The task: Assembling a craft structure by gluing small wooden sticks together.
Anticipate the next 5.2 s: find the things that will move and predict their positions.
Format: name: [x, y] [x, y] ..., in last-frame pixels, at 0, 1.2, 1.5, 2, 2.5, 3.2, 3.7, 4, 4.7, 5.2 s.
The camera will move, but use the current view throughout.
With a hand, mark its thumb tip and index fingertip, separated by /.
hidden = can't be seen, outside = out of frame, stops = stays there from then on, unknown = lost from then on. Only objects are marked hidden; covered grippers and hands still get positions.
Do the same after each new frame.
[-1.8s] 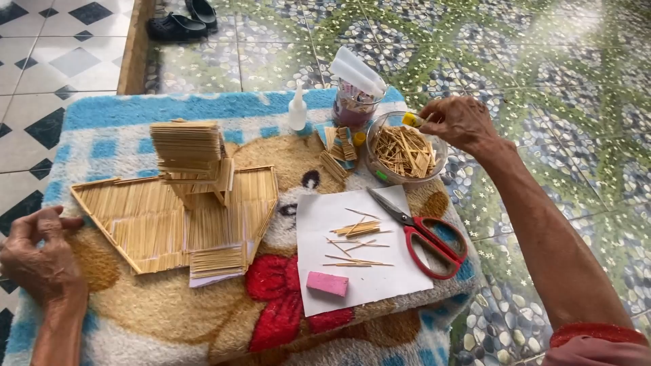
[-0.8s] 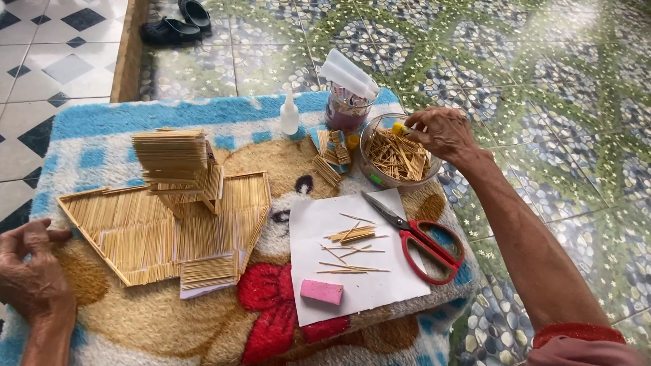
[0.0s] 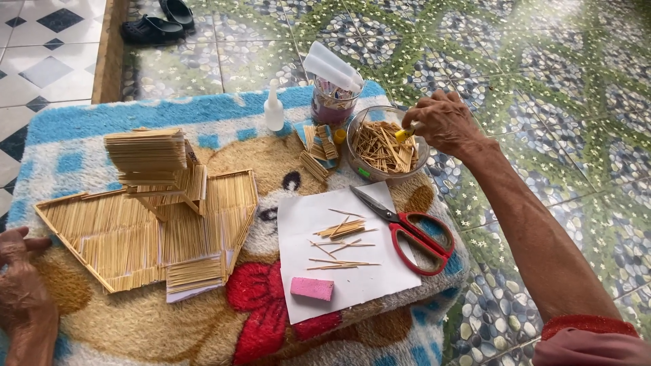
left hand: [14, 232]/[31, 229] [3, 236]/[23, 235] [5, 237]/[23, 234] outside/[16, 236] outside/[12, 237] outside/[7, 239] [1, 248]/[13, 236] [2, 243]/[22, 236] outside [127, 359]/[112, 355]
right hand: [408, 135]/[408, 129] [377, 190]/[374, 185] [358, 216]/[347, 213] [332, 272]/[330, 267] [325, 234]/[320, 229] [266, 211]/[263, 212] [249, 287]/[244, 285] [381, 246]/[379, 237] [374, 296]/[372, 289] [366, 318]/[360, 308]

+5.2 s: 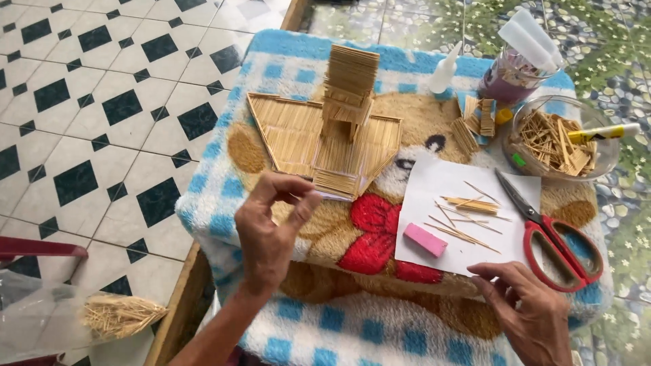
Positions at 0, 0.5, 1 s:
left hand: [318, 195]/[308, 189] [362, 254]/[350, 250] [398, 300]/[392, 298]
right hand: [476, 283]/[473, 273] [465, 297]/[463, 284] [522, 334]/[517, 330]

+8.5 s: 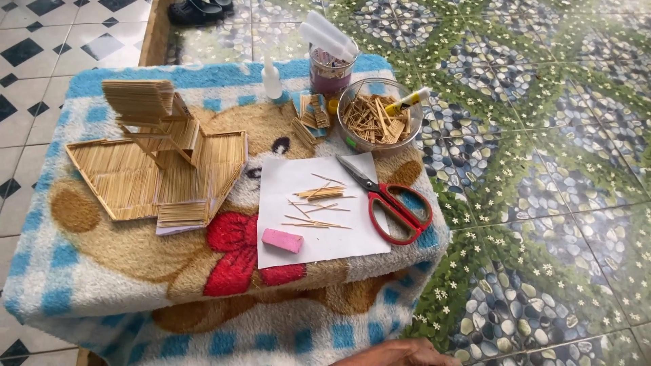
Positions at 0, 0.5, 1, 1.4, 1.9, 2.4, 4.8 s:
red-handled scissors: [381, 195] [381, 195] [381, 195] [379, 194] [372, 199] [374, 197] [360, 197]

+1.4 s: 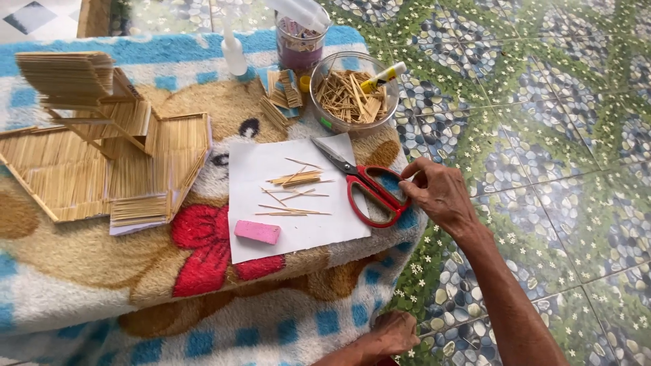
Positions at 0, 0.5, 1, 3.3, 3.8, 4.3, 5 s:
red-handled scissors: [358, 178] [351, 184] [354, 183] [340, 184] stops
left hand: [412, 336]/[406, 337] [411, 336]/[408, 339] [440, 353]/[437, 352] unknown
right hand: [404, 184]/[405, 180] [395, 200]/[398, 199] [388, 198]/[388, 200] [371, 170]/[375, 171] [366, 173]/[371, 175] [370, 171]/[376, 172] [316, 9]/[318, 7]

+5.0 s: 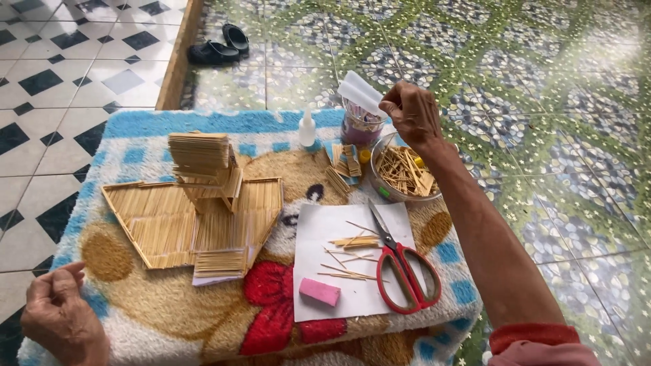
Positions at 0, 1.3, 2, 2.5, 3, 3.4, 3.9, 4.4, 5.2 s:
right hand: [386, 107]/[389, 106] [462, 269]/[466, 264] [451, 265]/[451, 263] [453, 254]/[456, 250] [384, 88]/[386, 89] [385, 90]/[378, 89] [376, 77]/[373, 80] [350, 148]/[350, 142] [400, 290]/[407, 264]

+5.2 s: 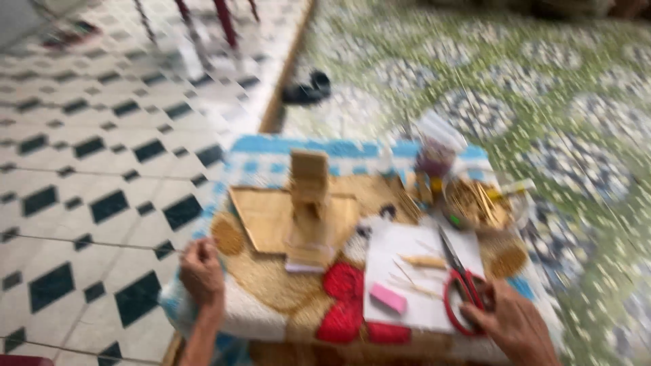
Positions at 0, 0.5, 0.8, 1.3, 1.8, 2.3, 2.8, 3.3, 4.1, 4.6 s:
red-handled scissors: [461, 280] [486, 263] [479, 266] [482, 260] [484, 258] [452, 267] stops
right hand: [464, 310]/[473, 288] [492, 287]/[499, 276] [487, 290]/[494, 275] [493, 283]/[493, 269] [477, 275]/[474, 267] [458, 260]/[458, 254] [428, 240]/[430, 243] [417, 252]/[418, 252] [405, 236]/[403, 234] [420, 234]/[423, 235]

